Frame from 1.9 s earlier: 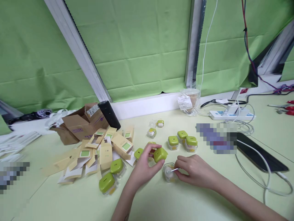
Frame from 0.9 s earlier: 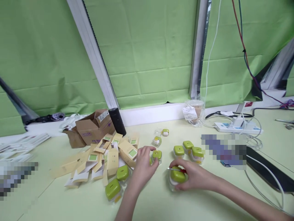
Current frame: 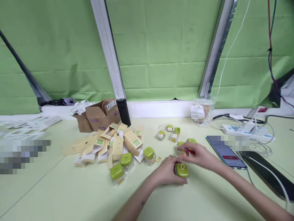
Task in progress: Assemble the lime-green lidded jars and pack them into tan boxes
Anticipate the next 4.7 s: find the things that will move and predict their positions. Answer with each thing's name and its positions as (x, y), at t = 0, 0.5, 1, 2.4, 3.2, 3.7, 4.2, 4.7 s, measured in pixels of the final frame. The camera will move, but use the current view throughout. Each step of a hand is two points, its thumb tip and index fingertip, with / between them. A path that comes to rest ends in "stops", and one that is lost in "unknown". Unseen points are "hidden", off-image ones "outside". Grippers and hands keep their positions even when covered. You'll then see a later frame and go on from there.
lime-green jar lid: (182, 170) (186, 166) (173, 157) (178, 160) (178, 158) (172, 151) (186, 163) (185, 159)
clear jar base: (181, 177) (185, 175) (179, 174) hidden (180, 167) (177, 171) hidden hidden
small red-handled screwdriver: (190, 152) (199, 160) (186, 163) hidden (195, 158) (195, 161) (197, 167) (197, 160)
white round insert: hidden hidden (172, 161) (182, 169) (179, 166) (178, 169) hidden hidden
left hand: (187, 186)/(183, 166) (191, 186)/(179, 152) (171, 150)/(173, 153) (185, 164)/(182, 163) (181, 168)/(183, 154) (178, 158)/(172, 146) (194, 174)/(184, 159) (190, 166)/(179, 154)
right hand: (178, 152)/(178, 150) (188, 156)/(187, 159) (189, 161)/(189, 171) (195, 166)/(182, 157) (191, 158)/(190, 165) (185, 161)/(183, 161) (187, 169)/(198, 174) (188, 158)/(190, 162)

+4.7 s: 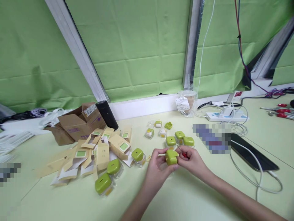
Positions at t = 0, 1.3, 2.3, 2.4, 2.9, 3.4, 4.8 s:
lime-green jar lid: (171, 157) (167, 165) (143, 142) (141, 140) stops
clear jar base: hidden (167, 173) (144, 147) (142, 146) stops
lime-green jar lid: (150, 131) (150, 131) (156, 126) (161, 142) (167, 158) (171, 161) (163, 157)
clear jar base: (149, 134) (149, 134) (154, 131) (160, 146) (167, 166) (171, 171) hidden
small red-handled screwdriver: (184, 155) (188, 155) hidden hidden (184, 164) (185, 159) hidden
left hand: (176, 164)/(165, 153) (170, 176)/(169, 160) (143, 138)/(142, 130) (153, 142)/(150, 136) (175, 173)/(170, 155) (176, 179)/(168, 158) (169, 159)/(169, 158)
right hand: (175, 155)/(178, 158) (179, 156)/(178, 158) (155, 138)/(155, 129) (162, 153)/(160, 139) (176, 168)/(167, 152) (173, 157)/(174, 159) (180, 166)/(166, 150)

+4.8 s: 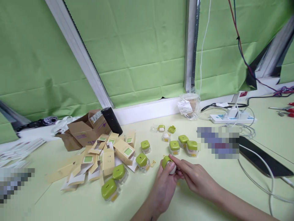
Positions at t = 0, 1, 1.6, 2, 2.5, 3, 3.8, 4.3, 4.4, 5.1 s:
lime-green jar lid: (166, 162) (171, 162) (172, 164) (171, 160) (180, 163) (178, 162) (182, 168) (180, 166) (173, 161) (174, 173)
small red-handled screwdriver: hidden (192, 159) (187, 162) (191, 163) (196, 163) (195, 163) (193, 162) (196, 162) (198, 157) (182, 133)
left hand: (173, 164)/(172, 163) (178, 170)/(171, 155) (178, 168)/(172, 160) (172, 165)/(171, 153) (184, 174)/(176, 158) (181, 172)/(172, 160) (181, 178)/(180, 159) (180, 176)/(176, 158) (175, 170)/(169, 153) (175, 183)/(178, 165)
right hand: (184, 171)/(169, 155) (186, 158)/(181, 160) (177, 165)/(176, 159) (174, 165)/(176, 167) (177, 168)/(184, 173) (178, 167)/(179, 171) (180, 173)/(184, 176) (182, 167)/(182, 166) (184, 161)/(183, 163) (178, 134)/(174, 135)

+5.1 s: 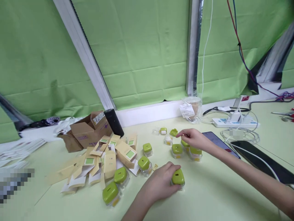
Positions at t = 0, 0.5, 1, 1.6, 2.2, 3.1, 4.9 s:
lime-green jar lid: (178, 177) (160, 147) stops
clear jar base: (179, 185) (161, 154) stops
lime-green jar lid: (163, 130) (165, 132) (167, 133) (172, 162) (174, 167) (174, 169) (168, 159)
small red-handled screwdriver: (186, 136) hidden hidden (184, 169) hidden hidden hidden
white round insert: (163, 133) (164, 135) (165, 138) (173, 170) (178, 176) (177, 180) (163, 167)
left hand: (179, 188)/(181, 169) (165, 151)/(163, 144) (163, 140)/(159, 138) (174, 165)/(175, 168) (181, 170)/(181, 175) (176, 175)/(178, 164) (162, 155)/(164, 158)
right hand: (181, 137)/(177, 138) (158, 130)/(158, 127) (167, 136)/(166, 132) (185, 171)/(184, 179) (194, 177)/(178, 162) (189, 180)/(176, 165) (154, 129)/(154, 126)

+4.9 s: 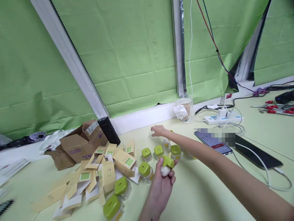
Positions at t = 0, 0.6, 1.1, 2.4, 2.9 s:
lime-green jar lid: (168, 161) (166, 159) (172, 158) (185, 168) (165, 158)
clear jar base: (152, 133) (182, 179) (180, 173) hidden (178, 180)
small red-handled screwdriver: hidden (186, 169) (189, 174) hidden (191, 170)
white round insert: (165, 171) (167, 174) (178, 169) hidden (176, 172)
left hand: (162, 158)/(164, 160) (159, 157)/(167, 161) (171, 161)/(166, 158) (187, 173)/(183, 163) (167, 161)/(160, 151)
right hand: (151, 133)/(151, 130) (182, 169)/(183, 176) (180, 181)/(175, 165) (187, 172)/(187, 173) (189, 173)/(187, 171)

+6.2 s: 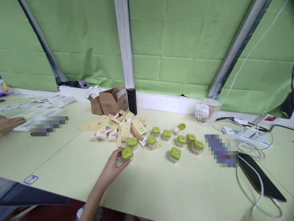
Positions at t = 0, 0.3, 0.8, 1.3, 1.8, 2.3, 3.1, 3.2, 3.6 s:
lime-green jar lid: (176, 153) (176, 153) (179, 150) (182, 145) stops
clear jar base: (175, 159) (175, 159) (177, 157) (180, 151) stops
lime-green jar lid: (127, 153) (142, 160) (169, 156) (170, 150) (163, 148) (176, 157) stops
clear jar base: (128, 159) (142, 166) (169, 162) (174, 159) (173, 160) hidden hidden hidden hidden
left hand: (130, 159)/(125, 150) (143, 165)/(141, 156) (169, 165)/(167, 155) (171, 154)/(169, 147) (160, 143)/(166, 149) (174, 160)/(174, 161) (173, 158)/(175, 159) stops

